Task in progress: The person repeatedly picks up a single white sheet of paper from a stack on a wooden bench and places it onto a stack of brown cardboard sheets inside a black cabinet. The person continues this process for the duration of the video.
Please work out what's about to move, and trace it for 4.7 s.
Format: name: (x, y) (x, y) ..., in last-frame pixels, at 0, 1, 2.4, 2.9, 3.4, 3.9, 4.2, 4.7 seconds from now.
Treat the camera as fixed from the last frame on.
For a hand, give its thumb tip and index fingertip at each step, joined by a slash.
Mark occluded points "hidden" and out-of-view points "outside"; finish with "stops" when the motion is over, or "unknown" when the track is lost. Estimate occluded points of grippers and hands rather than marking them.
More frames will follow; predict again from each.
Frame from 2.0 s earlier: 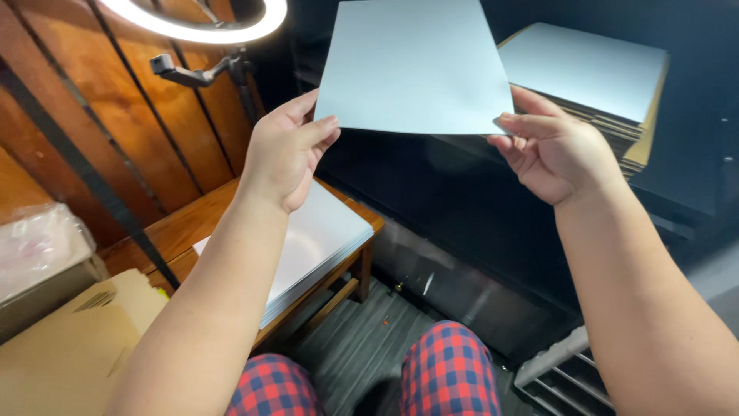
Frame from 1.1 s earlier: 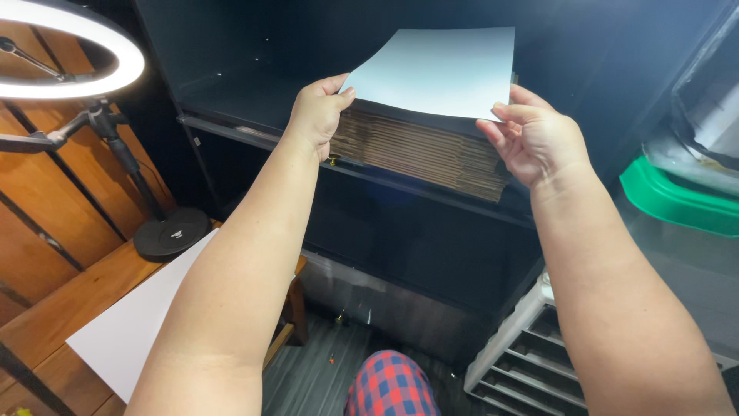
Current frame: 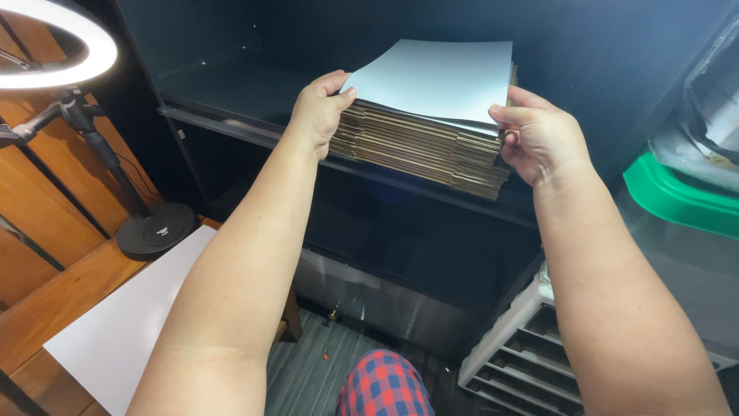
left hand: (355, 91)/(355, 77) (351, 101)/(343, 77) (352, 140)/(351, 93) (302, 229)/(294, 196) (146, 354)/(131, 344) (132, 385)/(110, 372) (134, 385)/(113, 374) (95, 334)/(89, 325)
right hand: (491, 112)/(505, 90) (489, 115)/(495, 107) (499, 137)/(489, 127) (250, 344)/(252, 333) unknown

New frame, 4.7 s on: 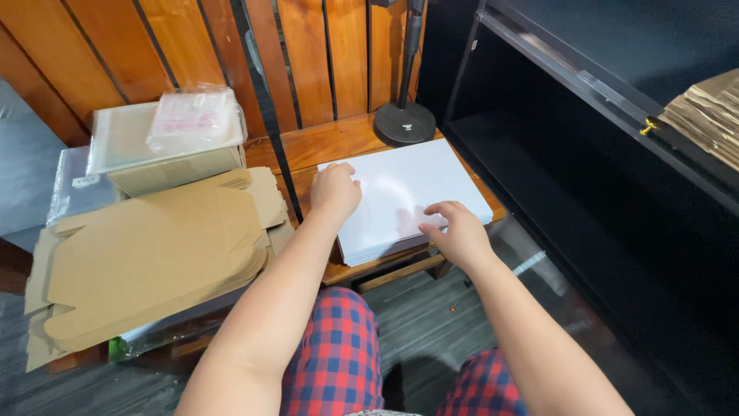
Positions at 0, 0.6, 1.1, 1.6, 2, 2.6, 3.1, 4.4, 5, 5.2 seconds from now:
white paper sheet: (402, 193) (402, 193) (403, 197) (401, 196) (401, 192) (397, 192) (397, 193) (407, 206) (428, 207) (434, 207)
left hand: (355, 183)/(353, 174) (323, 182)/(323, 173) (320, 179)/(322, 170) (315, 169)/(318, 161) (329, 192)/(325, 189) (339, 221)/(336, 224) (341, 224)/(337, 227) (341, 224)/(316, 213) (360, 235)/(357, 233) (369, 242)/(368, 240)
right hand: (423, 228)/(427, 213) (401, 239)/(420, 208) (399, 240)/(420, 209) (400, 240)/(421, 209) (400, 241)/(420, 210) (405, 235)/(416, 220) (359, 241)/(358, 250) (416, 275)/(421, 283) (464, 269)/(462, 274) (478, 263)/(476, 266)

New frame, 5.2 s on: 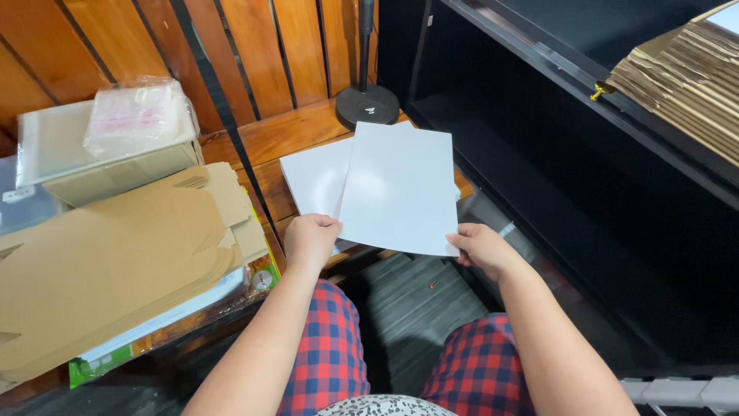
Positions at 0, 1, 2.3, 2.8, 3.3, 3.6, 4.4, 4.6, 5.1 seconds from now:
white paper sheet: (400, 186) (407, 182) (517, 48) outside outside outside outside outside outside
left hand: (338, 227)/(337, 225) (360, 225)/(346, 220) (432, 102)/(421, 45) outside outside outside outside outside outside
right hand: (448, 238)/(447, 241) (461, 233)/(459, 222) (605, 137)/(610, 98) outside outside outside outside outside outside

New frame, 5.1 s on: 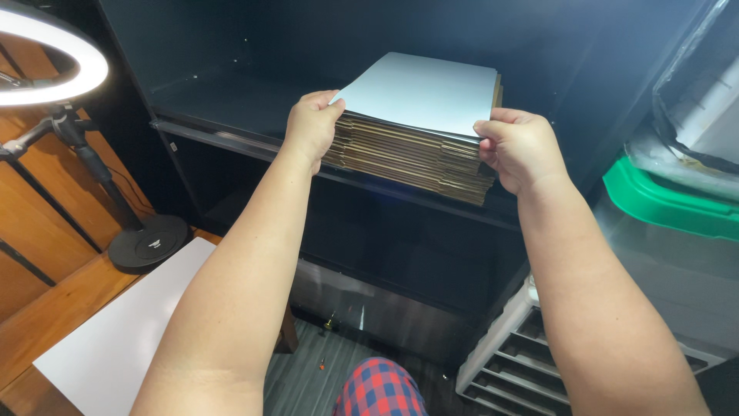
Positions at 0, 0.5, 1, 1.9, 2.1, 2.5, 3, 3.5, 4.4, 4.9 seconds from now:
white paper sheet: (425, 91) (423, 93) (423, 91) (323, 116) stops
white paper sheet: (121, 333) (121, 333) (121, 333) (121, 333) (121, 333) (121, 333) (121, 333) (121, 333) outside outside
left hand: (344, 100)/(341, 95) (341, 109)/(335, 96) (355, 113)/(339, 102) (263, 215)/(249, 189) (170, 286)/(158, 270) (109, 398)/(94, 387) (109, 400)/(87, 391) (95, 408)/(42, 415) (65, 404)/(30, 400) (62, 405)/(55, 404)
right hand: (478, 129)/(481, 115) (487, 127)/(485, 131) (465, 137)/(485, 128) (386, 193)/(387, 177) (326, 234)/(320, 225) (229, 307)/(224, 301) (169, 383)/(164, 355) (167, 389)/(165, 351) (161, 389)/(163, 349) (172, 364)/(176, 367)

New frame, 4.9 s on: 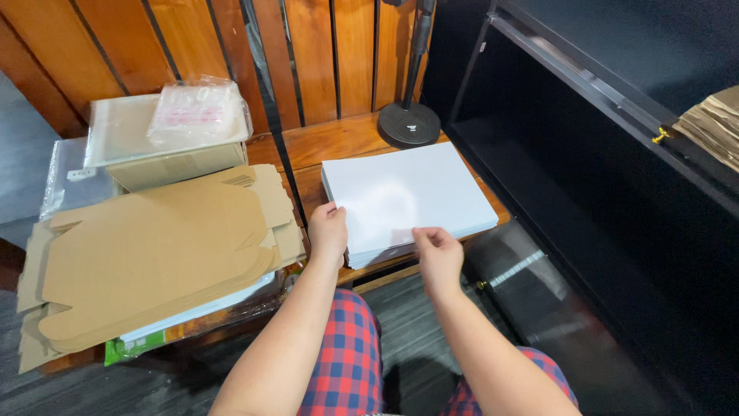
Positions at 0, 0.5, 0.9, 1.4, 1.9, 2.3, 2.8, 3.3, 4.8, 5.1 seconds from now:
white paper sheet: (408, 195) (408, 194) (407, 197) (416, 204) (438, 205) (447, 198) (450, 197) (457, 189) (587, 64) outside
left hand: (343, 208)/(335, 204) (334, 203)/(341, 206) (335, 204)/(327, 200) (346, 209)/(324, 194) (368, 230)/(363, 222) (392, 243)/(382, 231) (404, 239)/(389, 223) (405, 219)/(392, 198) (504, 116)/(480, 60) (651, 68)/(649, 9)
right hand: (413, 231)/(413, 235) (361, 236)/(356, 247) (363, 244)/(369, 253) (406, 274)/(407, 277) (467, 271)/(464, 273) (492, 256)/(491, 256) (493, 253)/(496, 243) (505, 239)/(512, 222) (682, 147)/(696, 117) outside

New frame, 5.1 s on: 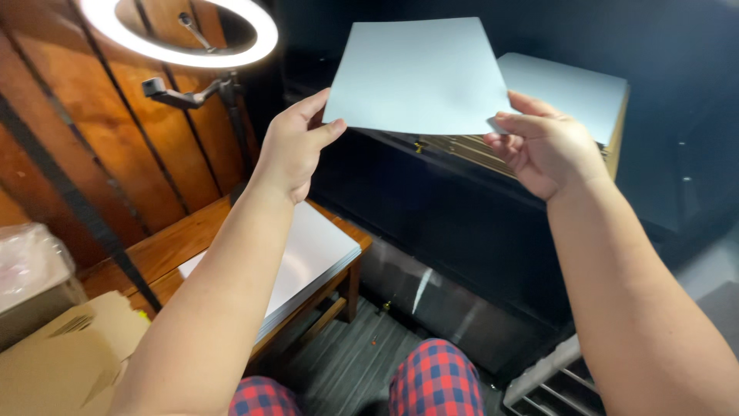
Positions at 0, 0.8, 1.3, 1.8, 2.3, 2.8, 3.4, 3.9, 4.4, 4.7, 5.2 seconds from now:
white paper sheet: (418, 76) (559, 80) (556, 89) (555, 90) (556, 91) (557, 90) (556, 91) (557, 92) (547, 97) stops
left hand: (346, 122)/(332, 87) (477, 89)/(475, 68) (468, 94)/(467, 77) (470, 96)/(469, 82) (467, 93)/(468, 81) (470, 96)/(469, 82) (462, 101)/(469, 94) (463, 121)/(467, 96) (330, 219)/(327, 200) (257, 294)/(253, 282) (237, 311)/(221, 297)
right hand: (498, 118)/(510, 98) (603, 116)/(623, 100) (603, 122)/(621, 107) (603, 129)/(610, 118) (601, 129)/(608, 121) (598, 140)/(616, 128) (604, 142)/(607, 133) (604, 144)/(609, 136) (501, 170)/(510, 159) (396, 220)/(394, 213) (303, 290)/(305, 276)

